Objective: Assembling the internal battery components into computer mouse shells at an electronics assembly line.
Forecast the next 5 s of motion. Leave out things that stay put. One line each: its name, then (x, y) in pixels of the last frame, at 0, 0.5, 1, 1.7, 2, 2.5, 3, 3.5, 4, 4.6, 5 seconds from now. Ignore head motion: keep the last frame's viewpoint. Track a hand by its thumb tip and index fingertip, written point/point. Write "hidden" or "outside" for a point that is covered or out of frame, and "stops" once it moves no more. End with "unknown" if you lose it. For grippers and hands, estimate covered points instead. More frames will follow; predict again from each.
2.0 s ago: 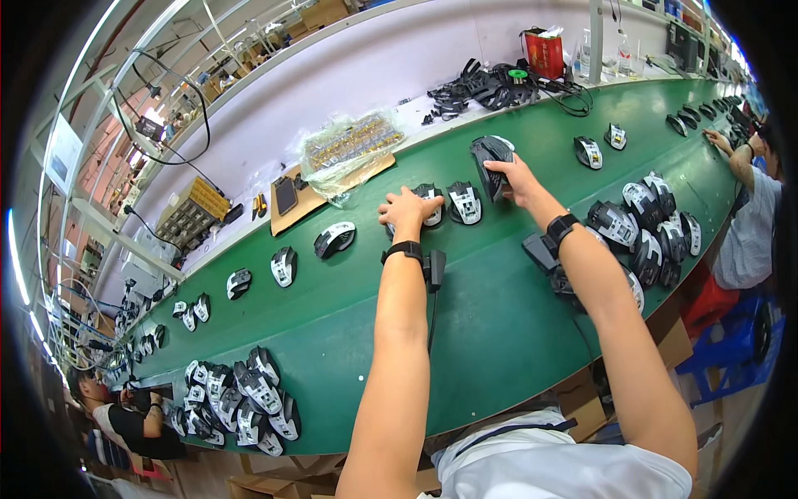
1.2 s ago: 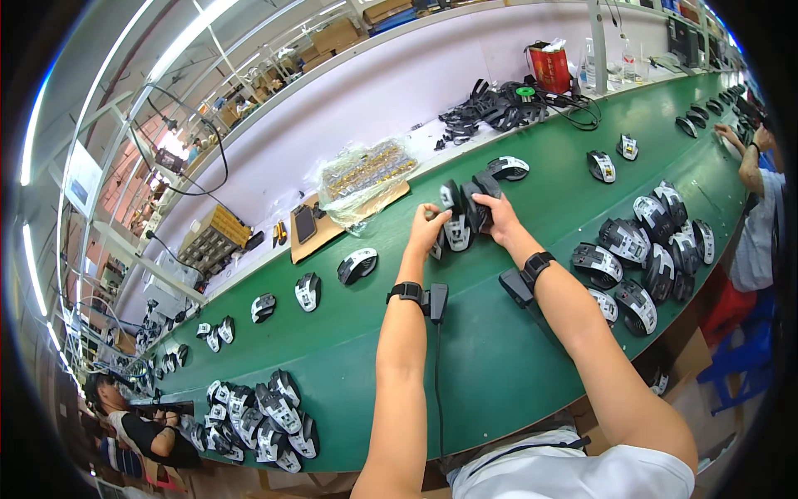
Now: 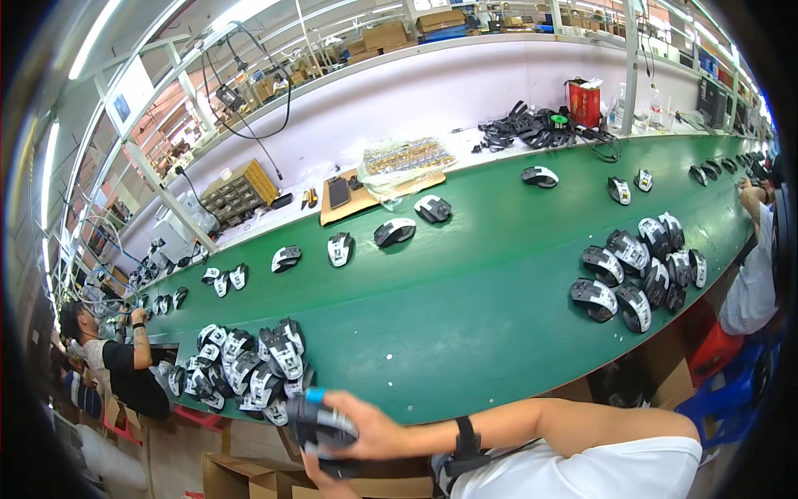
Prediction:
stack of black and silver mouse shells: (322, 428) outside outside outside hidden hidden hidden hidden hidden hidden hidden
black and silver mouse shell: (433, 208) (433, 208) (433, 208) (433, 208) (433, 208) (433, 208) (433, 208) (433, 208) (433, 208) (433, 208) (451, 218)
black and silver mouse shell: (540, 177) (540, 177) (540, 177) (540, 177) (540, 177) (540, 177) (561, 178) (532, 198) (524, 188) (458, 202) (463, 208)
left hand: (310, 432)/(307, 400) outside outside (381, 485)/(369, 483) (326, 419)/(327, 413) (416, 266)/(408, 249) (396, 258)/(393, 249) (402, 260)/(398, 250) (412, 258)/(410, 251) (418, 255)/(415, 249) (422, 258)/(418, 248)
right hand: (327, 446)/(318, 393) outside outside (460, 463)/(439, 456) (486, 392)/(471, 377) (517, 227)/(513, 212) (514, 183)/(534, 169) (511, 175)/(528, 170) (513, 189)/(518, 178) (449, 218)/(445, 187) (441, 202)/(463, 191)

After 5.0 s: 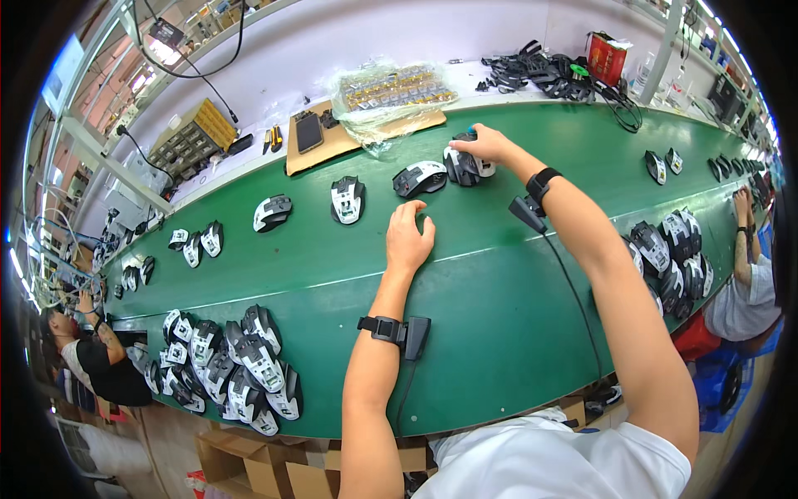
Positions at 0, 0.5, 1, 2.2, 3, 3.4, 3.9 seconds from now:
black and silver mouse shell: (478, 157) (479, 157) (473, 155) (385, 278) outside (413, 487) hidden
black and silver mouse shell: (420, 178) (420, 178) (414, 166) (359, 263) outside (412, 488) hidden
left hand: (426, 218)/(421, 205) (430, 214)/(426, 202) (455, 169)/(434, 150) (367, 320)/(323, 247) outside/(395, 489) (404, 480)/(413, 474) (372, 475)/(372, 472)
right hand: (451, 146)/(476, 133) (463, 136)/(467, 142) (449, 140)/(448, 141) (385, 230)/(368, 213) (402, 460)/(375, 439) (418, 435)/(393, 408) (420, 418)/(398, 405)

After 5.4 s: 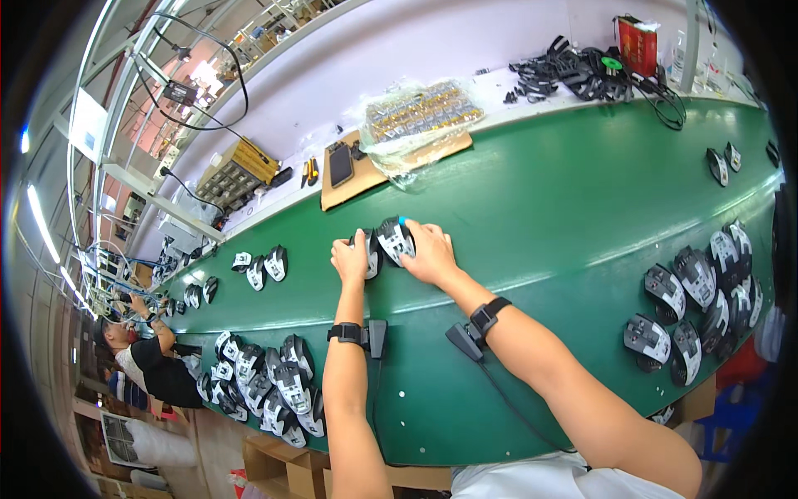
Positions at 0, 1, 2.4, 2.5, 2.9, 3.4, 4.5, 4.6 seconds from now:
black and silver mouse shell: (397, 240) (375, 272) outside outside hidden hidden hidden hidden
black and silver mouse shell: (367, 253) (362, 271) outside outside hidden hidden hidden hidden
clear tray of batteries: (421, 112) (421, 112) (421, 112) (421, 112) (421, 112) (421, 112) (437, 195) (438, 198)
translucent green plastic bag: (411, 138) (411, 138) (411, 138) (411, 138) (411, 138) (415, 132) (432, 222) (433, 224)
left hand: (363, 229)/(348, 241) (348, 263)/(358, 252) outside (454, 498)/outside (415, 481)/(425, 484) (409, 171)/(400, 152) (433, 282)/(429, 274) (439, 290)/(435, 282)
right hand: (403, 257)/(408, 221) (388, 248)/(387, 241) (430, 223)/(427, 217) (428, 227)/(425, 221) (423, 267)/(424, 261) (415, 279)/(416, 275) (493, 200)/(498, 189) (503, 197)/(509, 185)

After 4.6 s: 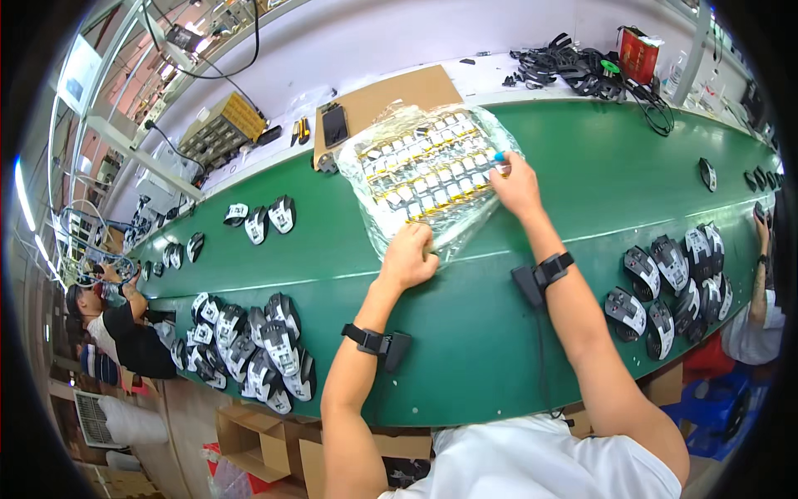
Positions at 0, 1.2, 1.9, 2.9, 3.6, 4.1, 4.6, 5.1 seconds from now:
clear tray of batteries: (426, 168) (462, 206) (469, 215) stops
translucent green plastic bag: (424, 191) (446, 231) stops
small black plastic part: (327, 163) (327, 163) (325, 158) hidden (371, 105) stops
left hand: (429, 254)/(425, 245) (409, 227)/(391, 211) (340, 159)/(316, 159) (357, 143)/(348, 142) (317, 168)/(306, 168) (315, 169)/(315, 163) (318, 170)/(312, 165) (308, 147)/(304, 150)
right hand: (495, 170)/(501, 160) (511, 180)/(525, 168) (525, 211)/(541, 186) (530, 215)/(542, 192) stops

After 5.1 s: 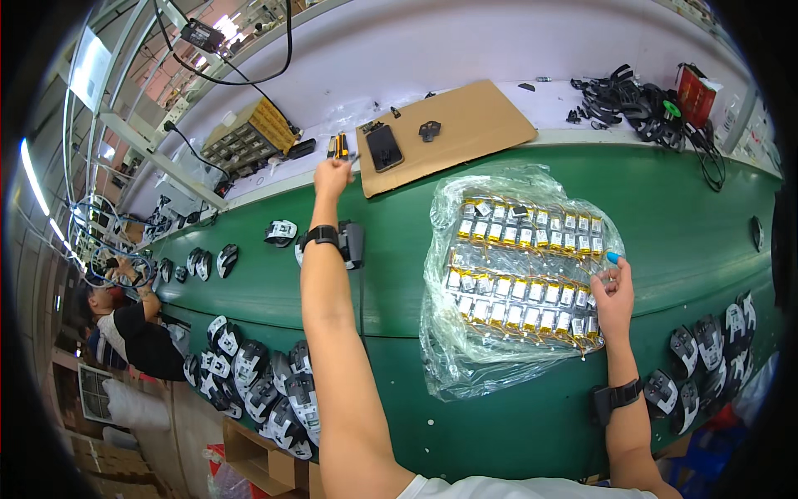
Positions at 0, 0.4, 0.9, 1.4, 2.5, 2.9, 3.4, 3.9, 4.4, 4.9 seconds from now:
clear tray of batteries: (529, 268) (535, 267) (532, 267) (533, 270) (544, 277) (540, 282) (527, 285) (550, 318) (575, 394) (543, 422)
translucent green plastic bag: (507, 283) (507, 283) (507, 283) (507, 283) (519, 281) (508, 295) (494, 296) (485, 300) (498, 282) (411, 333)
left hand: (352, 165)/(347, 167) (407, 189)/(394, 159) (385, 173)/(377, 165) (401, 185)/(396, 177) (484, 272)/(469, 246) (556, 352)/(556, 339) (533, 355)/(531, 353) (527, 355)/(523, 350) (515, 354)/(520, 333) (425, 367)/(422, 348)
right hand: (595, 279)/(612, 257) (600, 279)/(618, 257) (600, 280)/(616, 259) (598, 279)/(617, 258) (607, 261)/(596, 257) (599, 260)/(583, 252) (574, 287)/(562, 275) (608, 305)/(603, 283) (643, 400)/(639, 370) (615, 421)/(609, 381)

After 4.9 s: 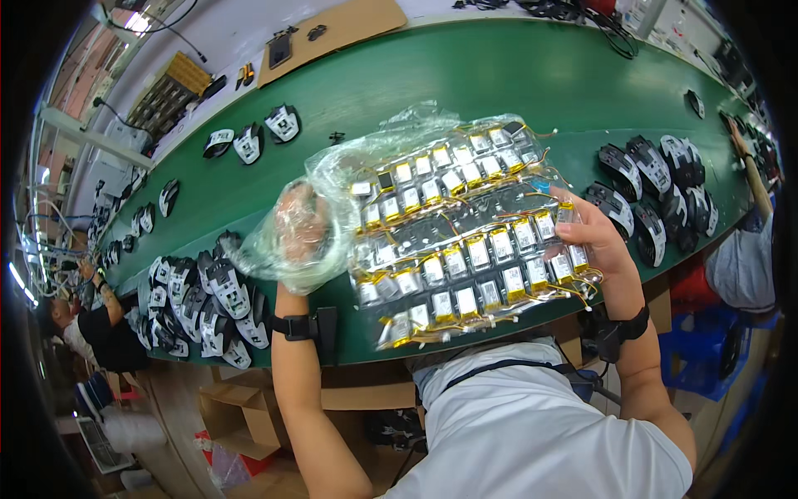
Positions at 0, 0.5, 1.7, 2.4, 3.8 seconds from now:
translucent green plastic bag: (327, 206) (343, 193) (334, 191) (312, 222) (325, 235)
small battery with black pad: (420, 318) (420, 318) (420, 318) (420, 318) (462, 247)
left hand: (345, 233)/(337, 215) (327, 242)/(317, 229) (262, 179)/(252, 181) (275, 324)/(281, 306) (438, 265)/(447, 238)
right hand: (562, 226)/(540, 193) (577, 220)/(559, 196) (564, 223)/(549, 204) (550, 218)/(548, 182) (464, 280)/(445, 240)

